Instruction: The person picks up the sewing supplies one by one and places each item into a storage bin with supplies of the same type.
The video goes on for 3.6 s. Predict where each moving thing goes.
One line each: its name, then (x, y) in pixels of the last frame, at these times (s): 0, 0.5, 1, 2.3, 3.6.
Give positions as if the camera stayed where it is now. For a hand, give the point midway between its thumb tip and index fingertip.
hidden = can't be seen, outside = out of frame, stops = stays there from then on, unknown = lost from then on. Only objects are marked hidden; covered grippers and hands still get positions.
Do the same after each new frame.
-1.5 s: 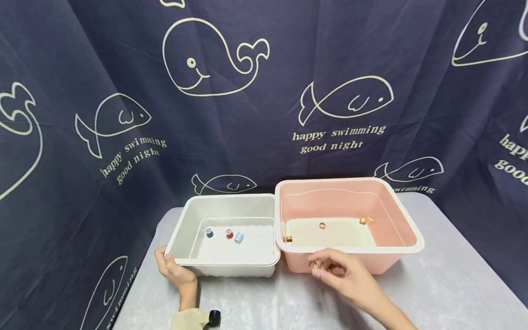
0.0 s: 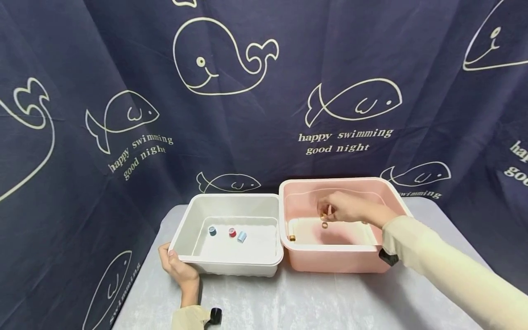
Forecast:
gold thimble ring: (325, 217) (332, 199) hidden (331, 222) (335, 222)
right hand: (329, 221) (338, 206) unknown

